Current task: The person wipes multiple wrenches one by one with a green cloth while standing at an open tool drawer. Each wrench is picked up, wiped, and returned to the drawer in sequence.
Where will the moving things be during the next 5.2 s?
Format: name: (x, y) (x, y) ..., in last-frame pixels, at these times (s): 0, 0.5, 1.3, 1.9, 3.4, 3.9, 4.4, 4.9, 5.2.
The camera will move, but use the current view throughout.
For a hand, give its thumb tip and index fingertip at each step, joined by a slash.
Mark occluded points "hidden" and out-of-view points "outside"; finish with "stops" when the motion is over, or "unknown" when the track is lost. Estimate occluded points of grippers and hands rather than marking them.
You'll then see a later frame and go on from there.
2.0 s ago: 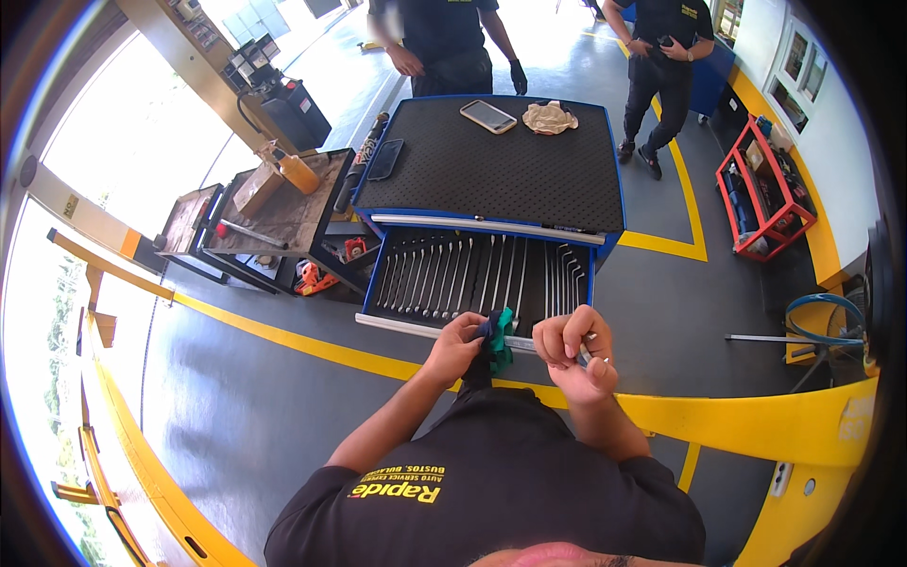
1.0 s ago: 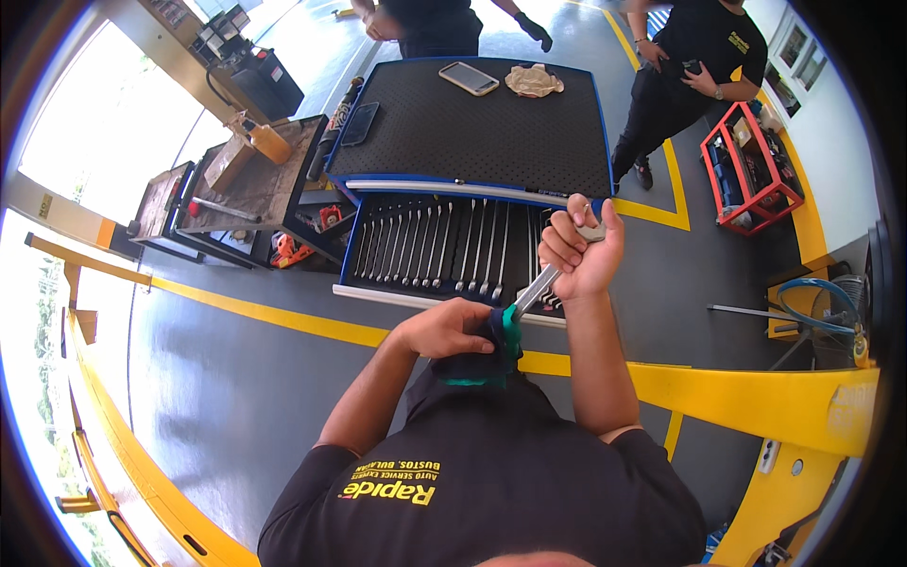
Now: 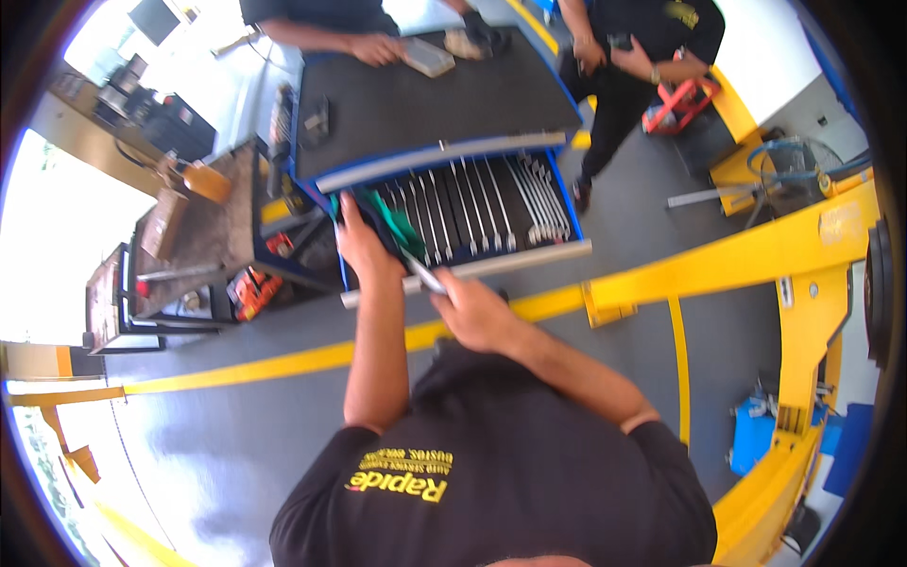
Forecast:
green and dark cloth: (388, 224) (396, 267) (404, 297) (406, 296) (464, 270) (412, 259) (423, 239) (359, 225) (376, 235)
silver combination wrench: (418, 268) (476, 243) (465, 226) (457, 222) stops
silver combination wrench: (463, 207) (463, 207) (463, 207) (463, 207) (472, 214) (453, 217) (414, 233) (388, 250) (372, 234)
blue tool drawer: (456, 223) (455, 220) (454, 242) (452, 230) (456, 222) stops
left hand: (347, 194)/(365, 194) (394, 261)/(380, 260) (406, 294)/(393, 296) (408, 296)/(394, 297) (469, 286)/(454, 257) (402, 244)/(407, 241) (371, 235)/(409, 217) (342, 218)/(350, 214) (350, 220)/(351, 214)
right hand: (434, 300)/(436, 285) (491, 281)/(489, 275) (465, 269)/(465, 240) (467, 259)/(464, 237) (485, 242)/(490, 246) (495, 253)/(483, 262) (452, 260)/(438, 280) (423, 280)/(418, 295) (405, 277)/(413, 289)

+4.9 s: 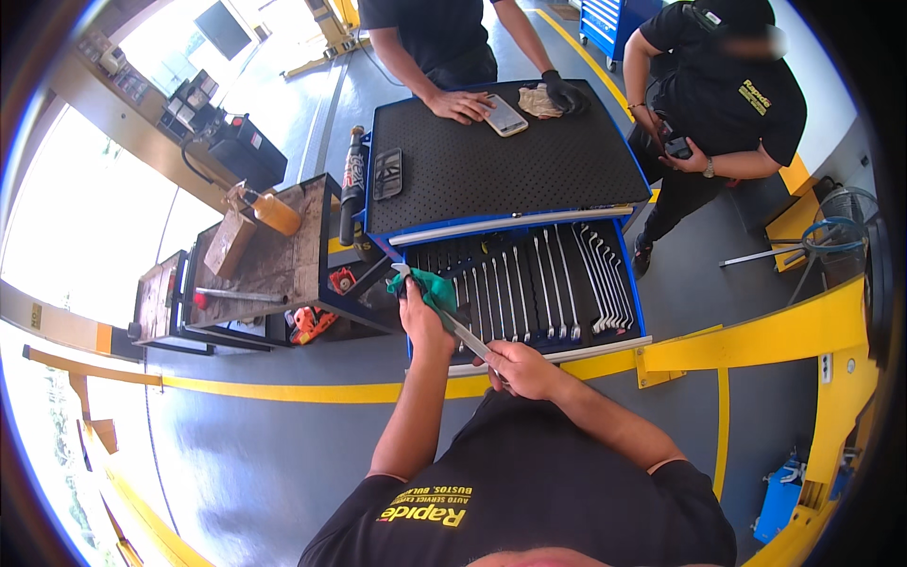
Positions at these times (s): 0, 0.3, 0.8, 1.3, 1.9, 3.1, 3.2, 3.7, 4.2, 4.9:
green and dark cloth: (429, 291) (445, 304) (440, 284) (423, 275) (432, 257) (416, 294) (427, 294) (420, 292) (440, 293) (459, 300)
silver combination wrench: (456, 326) (438, 309) (460, 310) (465, 326) (467, 322) (459, 346) (468, 344) (458, 333) (474, 336) (490, 345)
left hand: (413, 281)/(422, 278) (422, 287)/(423, 281) (425, 283)/(433, 258) (397, 248)/(410, 243) (404, 242)/(417, 238) (381, 268)/(405, 257) (392, 271)/(414, 259) (390, 260)/(399, 257) (418, 271)/(431, 264) (421, 273)/(434, 273)
right hand: (486, 353)/(478, 365) (469, 350)/(475, 360) (481, 344)/(478, 358) (494, 369)/(505, 378) (486, 365)/(496, 373) (491, 370)/(477, 388) (493, 365)/(479, 381) (496, 368)/(492, 351) (493, 366)/(494, 369) (494, 373)/(502, 374)

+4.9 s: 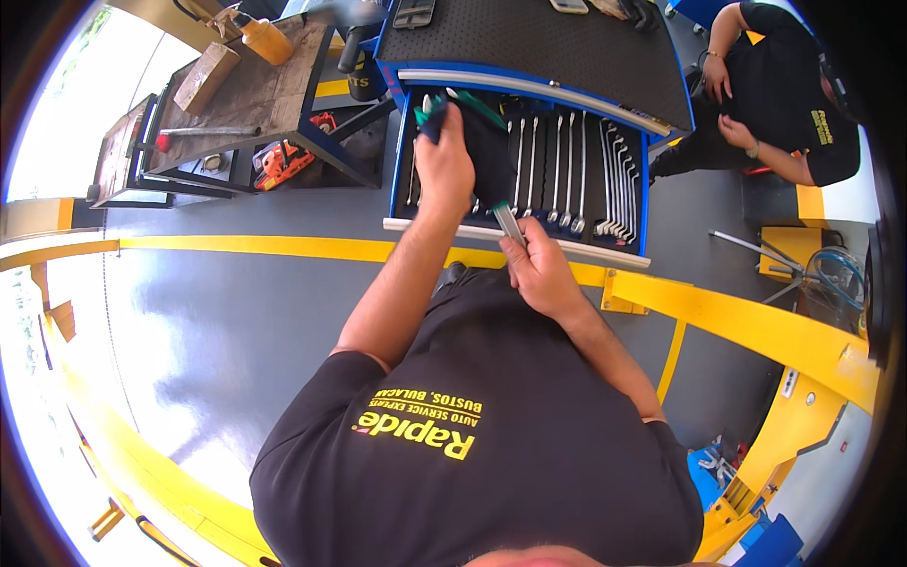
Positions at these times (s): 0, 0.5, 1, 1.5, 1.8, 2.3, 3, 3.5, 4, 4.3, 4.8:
green and dark cloth: (479, 146) (440, 109) (455, 98) (509, 124) (520, 182) (503, 222) (434, 209) (473, 237) (438, 183) (496, 238) (526, 263)
silver combination wrench: (499, 207) (479, 174) (488, 177) (502, 147) (522, 136) (520, 193) (536, 174) (572, 175) (494, 238) (597, 176) (611, 201)
left hand: (443, 104)/(455, 110) (395, 76)/(416, 77) (436, 65)/(448, 70) (488, 88)/(501, 101) (530, 168)/(528, 167) (507, 202)/(490, 191) (434, 196)/(437, 182) (468, 220)/(477, 208) (443, 196)/(445, 173) (486, 235)/(497, 214) (529, 259)/(536, 241)
right hand: (503, 238)/(509, 243) (498, 223)/(509, 222) (504, 223)/(506, 230) (528, 195)/(518, 215) (577, 154)/(550, 153) (547, 166)/(536, 167) (563, 168)/(555, 158) (592, 141)/(585, 141) (484, 238)/(494, 216) (632, 133)/(611, 127) (677, 154)/(651, 158)

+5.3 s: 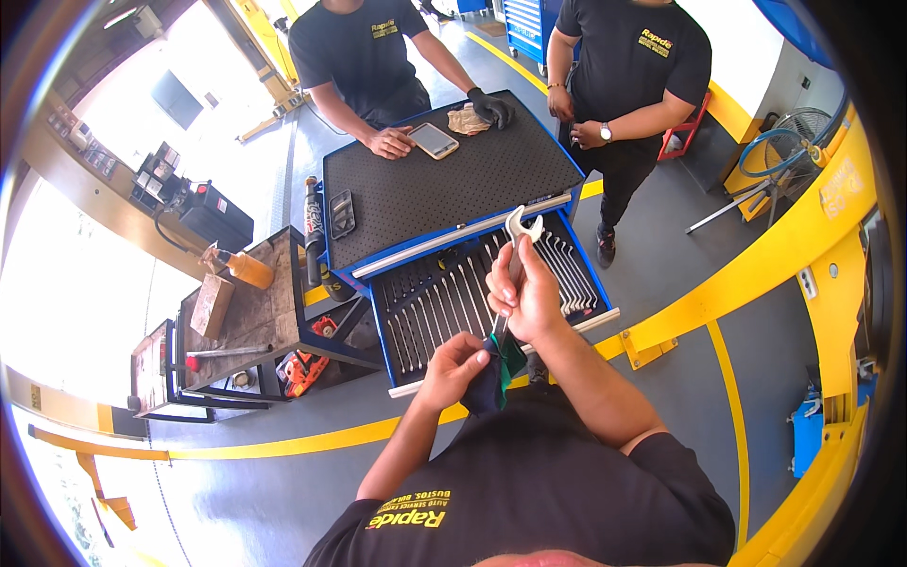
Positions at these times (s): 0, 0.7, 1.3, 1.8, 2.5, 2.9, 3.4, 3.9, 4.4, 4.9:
green and dark cloth: (492, 373) (471, 355) (507, 364) (488, 352) (419, 307) (421, 328) (393, 325) (403, 343) (435, 365) (440, 376)
silver combination wrench: (510, 291) (471, 318) (514, 292) (470, 306) (428, 336) (400, 332) (432, 352) (480, 353) (496, 294) (502, 294)
left hand: (489, 356)/(485, 345) (451, 350)/(449, 336) (482, 374)/(483, 354) (486, 346)/(481, 340) (403, 307)/(396, 300) (389, 318)/(395, 304) (363, 312)/(376, 313) (388, 326)/(390, 326) (440, 368)/(424, 366) (446, 376)/(430, 377)
right hand: (530, 236)/(506, 260) (502, 304)/(476, 318) (555, 220)/(535, 240) (473, 283)/(463, 295) (470, 376)/(472, 344) (461, 386)/(461, 385) (483, 378)/(490, 368) (514, 370)/(521, 368) (508, 337)/(511, 316) (506, 328)/(504, 310)

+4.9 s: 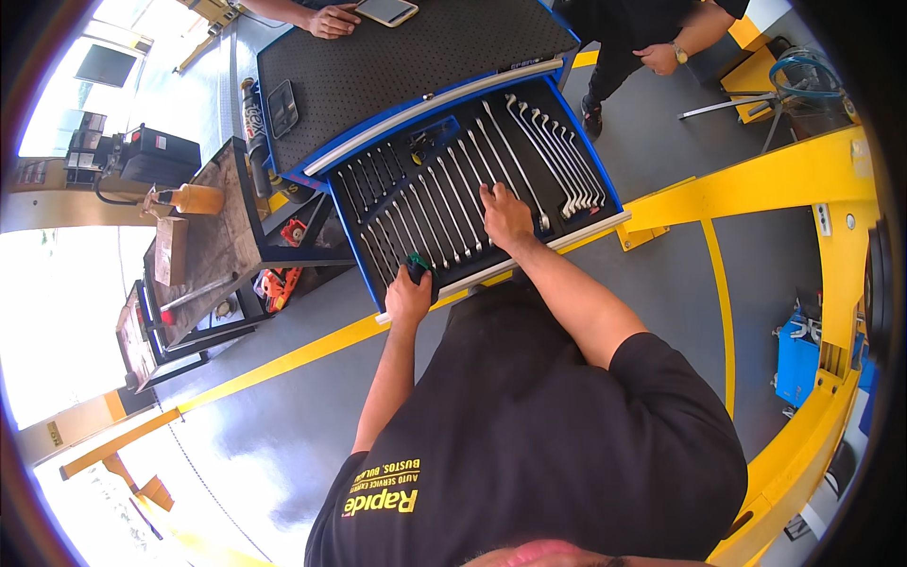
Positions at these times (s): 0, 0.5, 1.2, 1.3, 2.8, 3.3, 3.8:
green and dark cloth: (421, 272) (418, 268) (419, 259) (419, 268) (415, 146) (509, 143) (412, 142)
silver combination wrench: (499, 162) (495, 169) (485, 184) (493, 214) (757, 147) (761, 99) (755, 87)
left hand: (428, 272)/(410, 274) (423, 269)/(408, 268) (418, 264)/(408, 265) (407, 263)/(406, 258) (428, 138)/(428, 138) (490, 151)/(486, 129) (396, 132)/(394, 127)
right hand: (492, 211)/(487, 190) (509, 227)/(509, 211) (518, 200)/(525, 217) (532, 217)/(533, 229) (561, 234)/(553, 249) (579, 200)/(573, 186) (540, 207)/(534, 185)

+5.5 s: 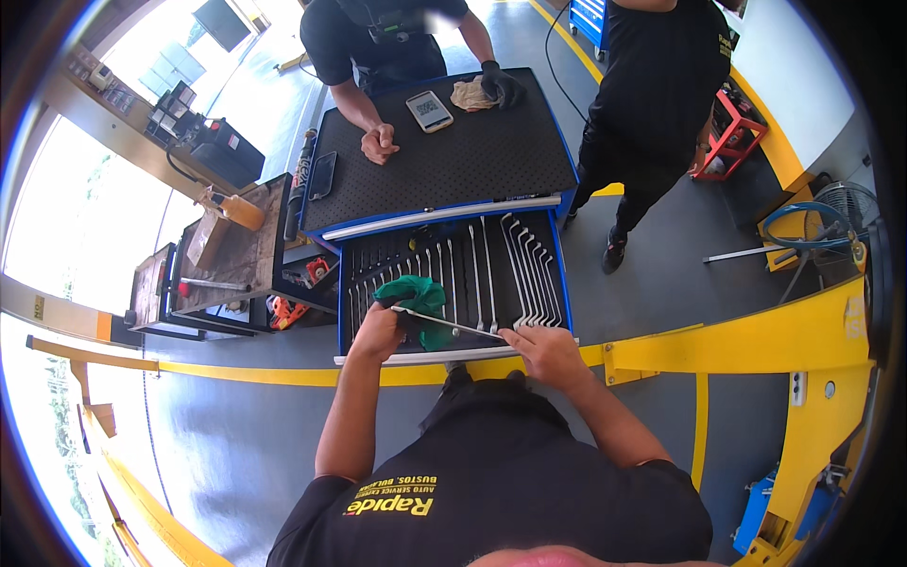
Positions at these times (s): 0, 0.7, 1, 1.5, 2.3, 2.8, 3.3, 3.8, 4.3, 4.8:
green and dark cloth: (418, 305) (362, 260) (414, 268) (397, 247) (458, 272) (436, 269) (489, 328) (461, 339) (443, 312) (447, 335)
silver combination wrench: (453, 325) (467, 304) (463, 309) (448, 302) (445, 277) (445, 299) (495, 279) (507, 282) (494, 276) (508, 277)
left hand: (405, 294)/(414, 282) (347, 266)/(354, 247) (420, 282)/(410, 254) (388, 250)/(388, 242) (407, 251)/(430, 239) (414, 245)/(431, 245) (488, 309)/(477, 317) (456, 322)/(456, 323) (435, 312)/(436, 299) (432, 322)/(441, 304)
right hand: (517, 350)/(505, 331) (507, 345)/(502, 324) (503, 347)/(498, 325) (481, 348)/(478, 326) (474, 333)/(474, 312) (478, 323)/(482, 316) (507, 245)/(490, 252) (548, 242)/(536, 245) (531, 252)/(518, 246) (554, 244)/(540, 242)

